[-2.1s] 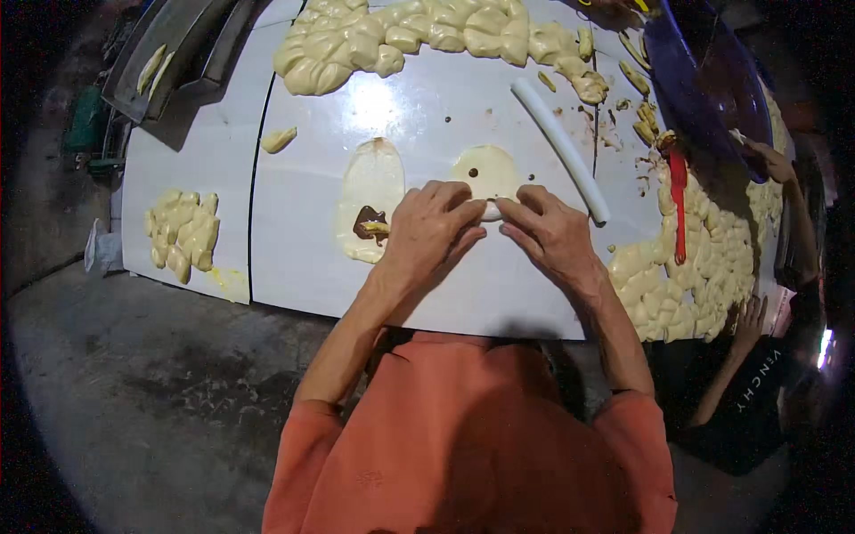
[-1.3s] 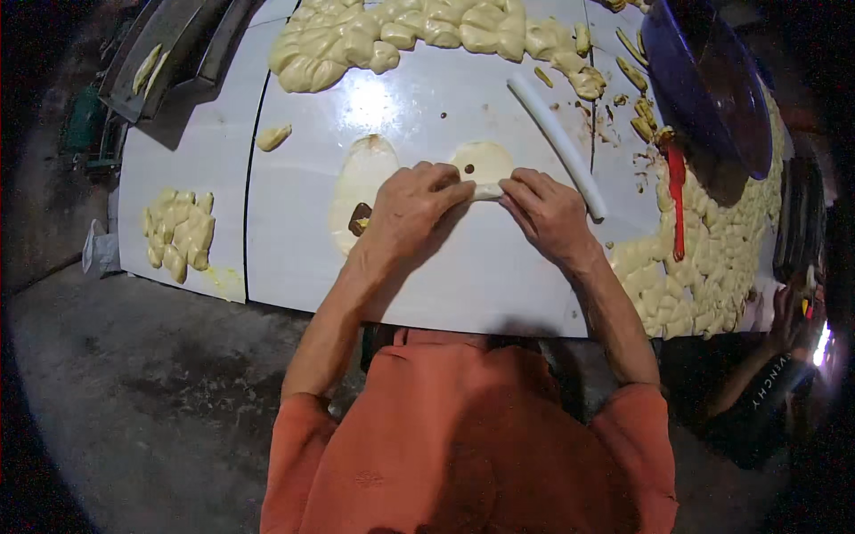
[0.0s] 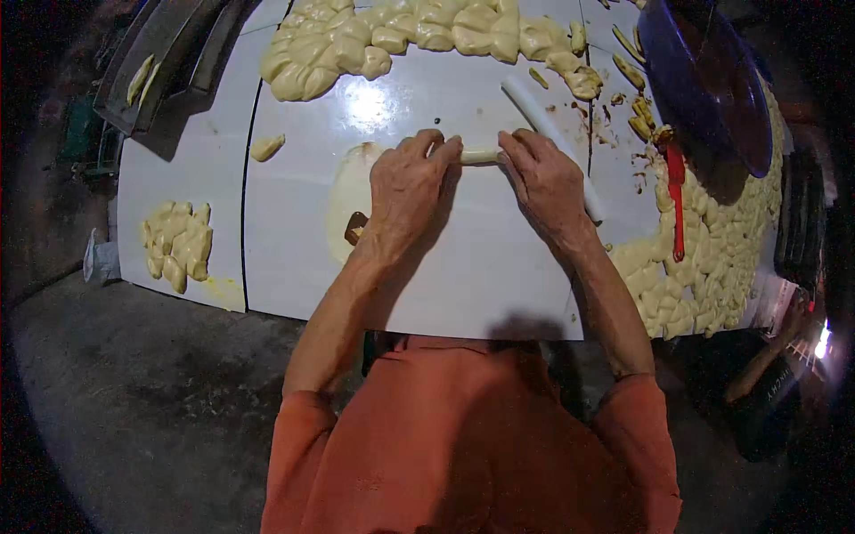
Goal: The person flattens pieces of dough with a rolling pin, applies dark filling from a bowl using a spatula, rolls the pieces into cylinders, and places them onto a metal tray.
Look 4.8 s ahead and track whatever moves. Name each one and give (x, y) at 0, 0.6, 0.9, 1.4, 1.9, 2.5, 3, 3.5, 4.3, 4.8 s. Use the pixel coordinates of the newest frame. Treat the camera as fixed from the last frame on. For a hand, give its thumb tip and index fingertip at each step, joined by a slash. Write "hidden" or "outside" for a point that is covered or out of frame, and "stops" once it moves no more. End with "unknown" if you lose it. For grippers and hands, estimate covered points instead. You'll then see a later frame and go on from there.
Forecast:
filled dough piece: (480, 158) (476, 144) (464, 225) (436, 230) stops
filled dough piece: (351, 200) (351, 200) (351, 200) (344, 212) (341, 203) (346, 195) (344, 190) (344, 184) (348, 176) (351, 162)
left hand: (455, 165)/(458, 147) (457, 158)/(458, 149) (461, 237)/(466, 220) (354, 264)/(351, 250) (343, 220)/(345, 211) (362, 223)/(357, 215) (353, 229)/(351, 211) (343, 209)/(341, 193) (352, 202)/(354, 178) (358, 181)/(361, 155)
right hand: (499, 170)/(499, 143) (500, 163)/(492, 142) (510, 239)/(502, 215) (403, 270)/(399, 253) (401, 227)/(402, 212) (392, 214)/(408, 208) (383, 225)/(388, 210) (393, 213)/(390, 194) (402, 198)/(400, 173) (400, 185)/(390, 157)

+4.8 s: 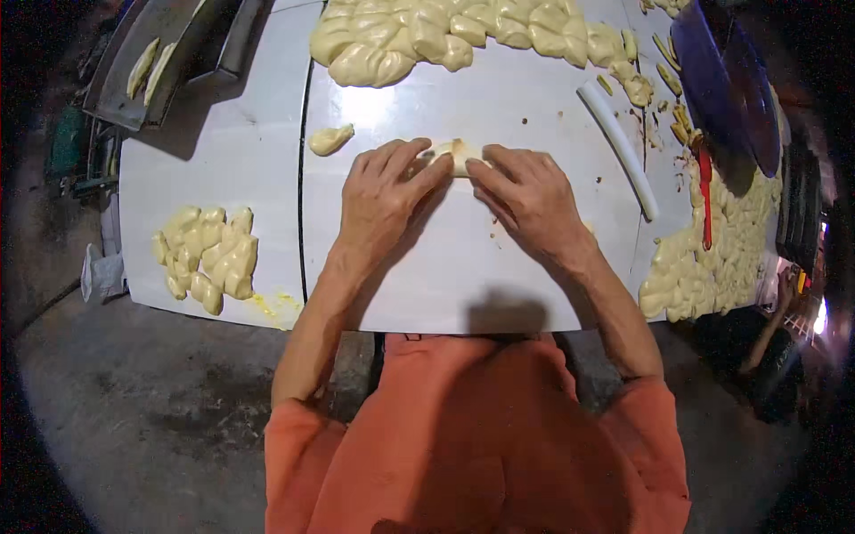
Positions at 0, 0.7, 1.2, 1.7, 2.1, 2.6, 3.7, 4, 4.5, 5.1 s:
filled dough piece: (578, 240) (578, 240) (578, 240) (601, 235) (583, 245) (138, 125) hidden hidden hidden hidden
filled dough piece: (458, 160) (451, 135) (558, 195) (565, 213) (556, 213) (236, 78) hidden hidden hidden hidden
left hand: (439, 179)/(446, 151) (433, 151)/(432, 128) (526, 210)/(534, 191) (539, 237)/(542, 216) (528, 233)/(528, 220) (198, 128)/(189, 98) (115, 97)/(108, 87) (116, 242)/(102, 227) (213, 316)/(194, 293) (229, 296)/(210, 256)
right hand: (486, 184)/(479, 155) (481, 151)/(475, 126) (581, 207)/(575, 191) (581, 232)/(581, 207) (581, 224)/(578, 209) (266, 67)/(245, 51) (145, 62)/(144, 58) (230, 217)/(201, 204) (318, 329)/(298, 276) (443, 243)/(479, 185)

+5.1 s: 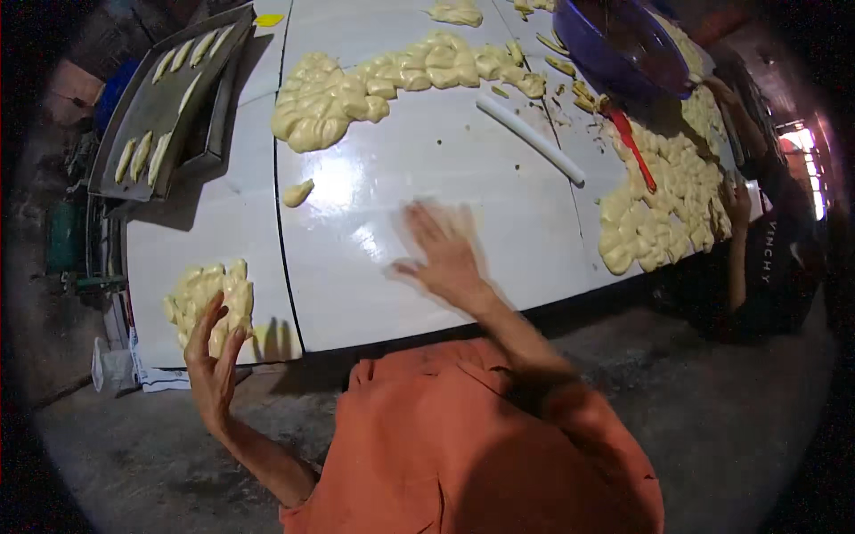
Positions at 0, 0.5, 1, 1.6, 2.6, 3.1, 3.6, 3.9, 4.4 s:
white rolling pin: (533, 138) (533, 138) (533, 138) (533, 138) (533, 138) (533, 138) (533, 138) (533, 138) (512, 143)
pale dough piece: hidden hidden (494, 65) (459, 86) (490, 180) (450, 205) (420, 229) (429, 236) (417, 218)
left hand: (234, 325)/(216, 295) (296, 325)/(274, 289) (302, 276)/(287, 246) (367, 214)/(360, 182) (451, 107)/(452, 107) (451, 223)/(445, 204) (427, 273)/(409, 229) (440, 297)/(416, 243) (439, 308)/(413, 255)
right hand: (409, 259)/(426, 204) (391, 305)/(395, 241) (496, 127)/(505, 114) (470, 111)/(469, 106) (495, 191)/(490, 185) (457, 209)/(456, 205) (442, 244)/(445, 212) (446, 288)/(447, 233) (528, 177)/(534, 156)

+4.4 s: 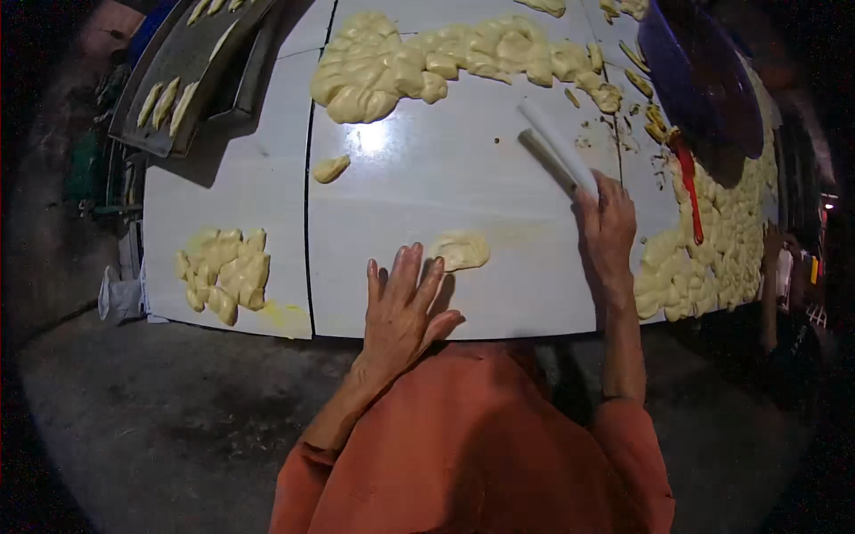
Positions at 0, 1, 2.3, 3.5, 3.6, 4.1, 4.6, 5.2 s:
white rolling pin: (566, 158) (463, 209) (447, 179) (519, 143) stops
pale dough piece: hidden hidden hidden (205, 238) (199, 230) (211, 213) (520, 234) (548, 231)
left hand: (454, 318)/(438, 261) (448, 195)/(431, 136) (438, 142)/(421, 99) (225, 261)/(202, 236) (221, 260)/(195, 231) (223, 236)/(223, 223) (231, 241)/(211, 217) (544, 286)/(534, 230)
right hand: (576, 199)/(587, 176) (478, 233)/(483, 202) (475, 191)/(471, 154) (215, 231)/(214, 220) (204, 221)/(207, 216) (224, 212)/(227, 205) (511, 240)/(517, 227) (543, 285)/(550, 228)

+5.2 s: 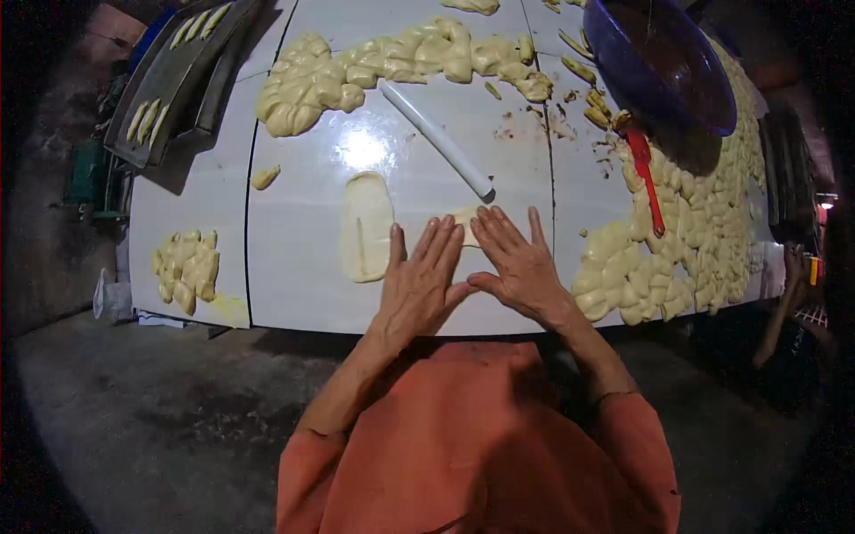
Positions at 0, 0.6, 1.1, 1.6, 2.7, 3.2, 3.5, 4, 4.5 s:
white rolling pin: (438, 139) (455, 119) (469, 205) (469, 184) (473, 205) (447, 157) (516, 117) (527, 125) (534, 141)
left hand: (471, 284)/(457, 225) (470, 290)/(458, 233) (453, 208)/(429, 165) (453, 166)/(435, 116) (445, 178)/(426, 140) (424, 107)/(413, 72) (457, 196)/(450, 153) (473, 209)/(448, 159) (459, 223)/(429, 166)
right hand: (468, 282)/(476, 223) (473, 145)/(478, 119) (493, 195)/(500, 157) (489, 214)/(490, 177) (492, 173)/(500, 137) (487, 176)/(480, 137) (487, 178)/(497, 134) (514, 179)/(523, 152) (637, 189)/(648, 185)

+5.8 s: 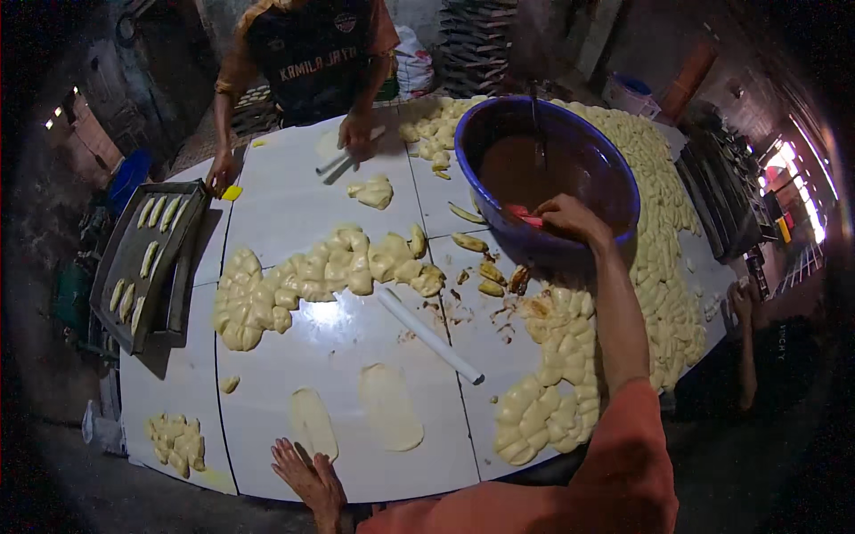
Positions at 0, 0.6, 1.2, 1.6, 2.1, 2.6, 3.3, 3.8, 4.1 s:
red spatula: (529, 218) (553, 222) (514, 321) (422, 418) (428, 413) (463, 413) (536, 225) (563, 226) (537, 230)
left hand: (317, 454)/(283, 441) (320, 452)/(285, 439) (321, 451)/(291, 433) (327, 453)/(297, 433) (335, 454)/(304, 432) (332, 460)/(305, 436) (301, 461)/(273, 446) stops
right hand: (542, 221)/(536, 213) (560, 225)/(561, 224) (531, 322)/(527, 313) (451, 423)/(453, 411) (460, 427)/(458, 415) (480, 422)/(483, 415) (553, 228)/(559, 218) (577, 228)/(576, 231) (558, 236)/(557, 235)

